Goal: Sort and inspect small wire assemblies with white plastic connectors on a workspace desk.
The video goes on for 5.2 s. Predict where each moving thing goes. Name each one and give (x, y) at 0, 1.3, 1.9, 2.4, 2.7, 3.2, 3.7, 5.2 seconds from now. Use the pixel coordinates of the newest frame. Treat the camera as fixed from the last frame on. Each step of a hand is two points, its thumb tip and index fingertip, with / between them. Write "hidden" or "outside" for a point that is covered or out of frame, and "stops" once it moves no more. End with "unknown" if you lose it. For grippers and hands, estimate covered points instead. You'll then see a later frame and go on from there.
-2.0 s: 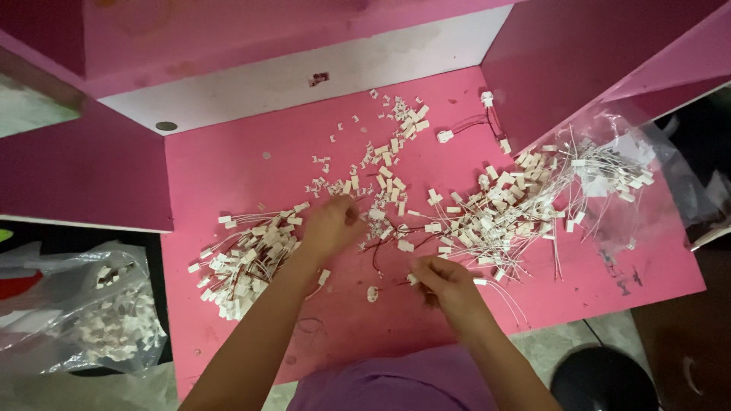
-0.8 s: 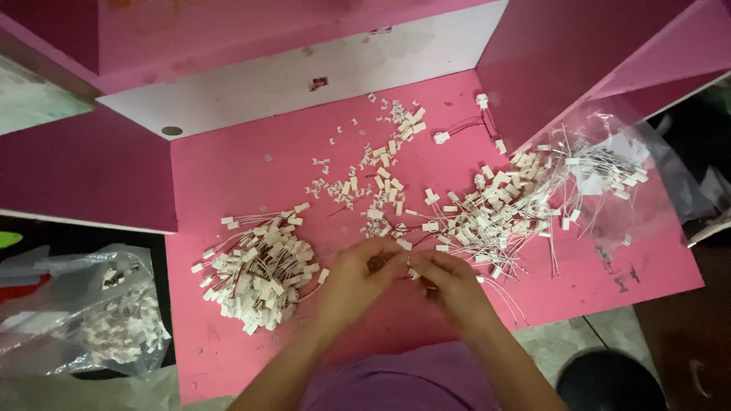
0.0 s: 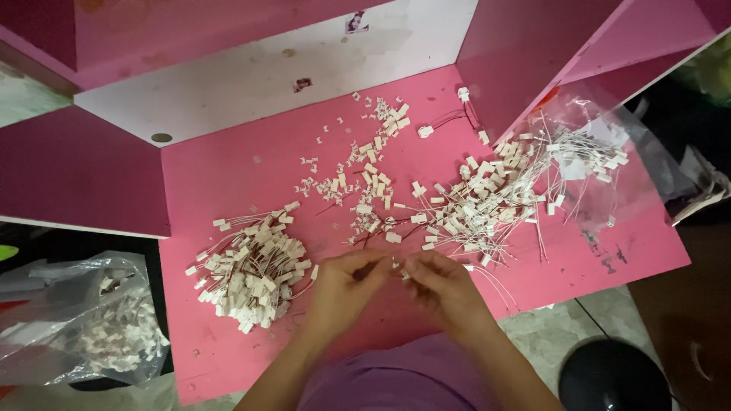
red wire assembly with white connectors: (403, 276) (400, 275) (425, 306) (438, 294) (423, 288) (401, 325) (438, 283) (436, 268)
white two-wire lead with connector: (490, 280) (490, 280) (490, 280) (459, 259) (438, 258) (405, 264) (435, 259) (429, 272)
left hand: (385, 268)/(393, 253) (401, 285)/(394, 271) (443, 266)/(437, 267) (451, 275)/(451, 265) (428, 265)/(424, 270) (395, 223)/(405, 218) (426, 259)/(431, 263) (419, 280)/(406, 290)
right hand: (413, 263)/(407, 265) (409, 261)/(409, 268) (452, 297)/(445, 299) (458, 280)/(450, 270) (448, 273)/(438, 268) (413, 300)/(405, 295) (458, 246)/(449, 242) (458, 246)/(443, 249)

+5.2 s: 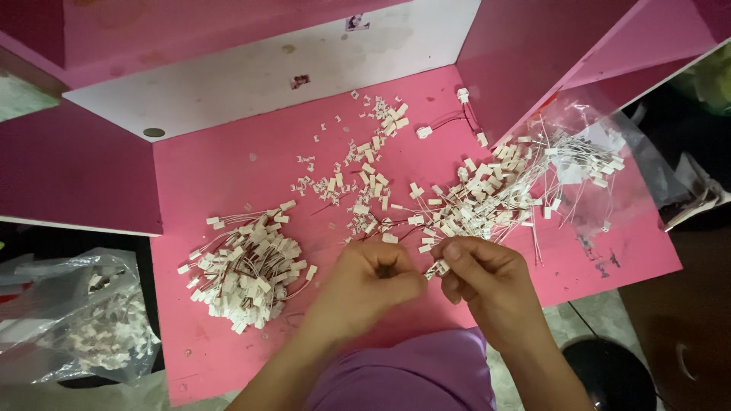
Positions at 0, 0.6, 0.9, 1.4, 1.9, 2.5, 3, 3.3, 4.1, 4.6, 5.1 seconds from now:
white two-wire lead with connector: (428, 274) (424, 274) (426, 273) hidden hidden hidden (398, 271) hidden hidden hidden hidden
left hand: (418, 283)/(404, 293) (416, 286)/(406, 294) (416, 285)/(403, 292) (416, 281)/(408, 289) (420, 272)/(417, 279) (415, 264)/(417, 268) (416, 269)/(412, 264) stops
right hand: (457, 248)/(442, 251) (440, 255)/(429, 251) (447, 248)/(433, 250) (429, 258)/(422, 256) (435, 251)/(427, 247) (435, 244)/(427, 243) (432, 248)/(419, 254) (439, 249)/(426, 255) (437, 247)/(423, 256) (432, 247)/(420, 264) (430, 248)/(418, 261)

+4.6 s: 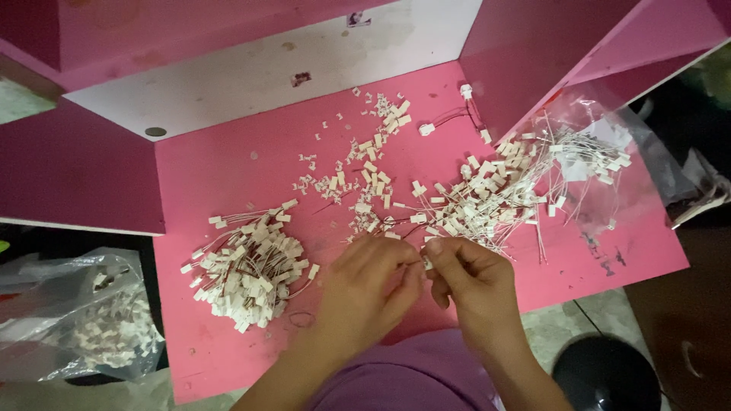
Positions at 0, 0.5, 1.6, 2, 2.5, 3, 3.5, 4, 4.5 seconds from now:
red wire assembly with white connectors: (426, 264) (426, 267) (413, 282) (388, 279) (399, 291) (404, 261) (406, 263) (359, 278) hidden
white two-wire lead with connector: hidden hidden (406, 294) (379, 292) (395, 307) (386, 272) hidden hidden hidden
tiny white plastic clip: hidden hidden hidden (397, 241) (403, 252) (404, 258) hidden hidden hidden
left hand: (416, 269)/(411, 261) (418, 270)/(414, 258) (343, 229)/(351, 226) (391, 247)/(397, 232) (403, 260)/(410, 240) (401, 272)/(406, 248) (403, 273)/(403, 255) (348, 290)/(352, 272) (233, 246)/(235, 245)
right hand: (435, 244)/(423, 261) (433, 245)/(421, 259) (429, 262)/(425, 275) (404, 252)/(394, 258) (415, 253)/(412, 264) (425, 246)/(420, 248) (422, 252)/(424, 257) (400, 274)/(394, 275) (356, 306)/(348, 306)

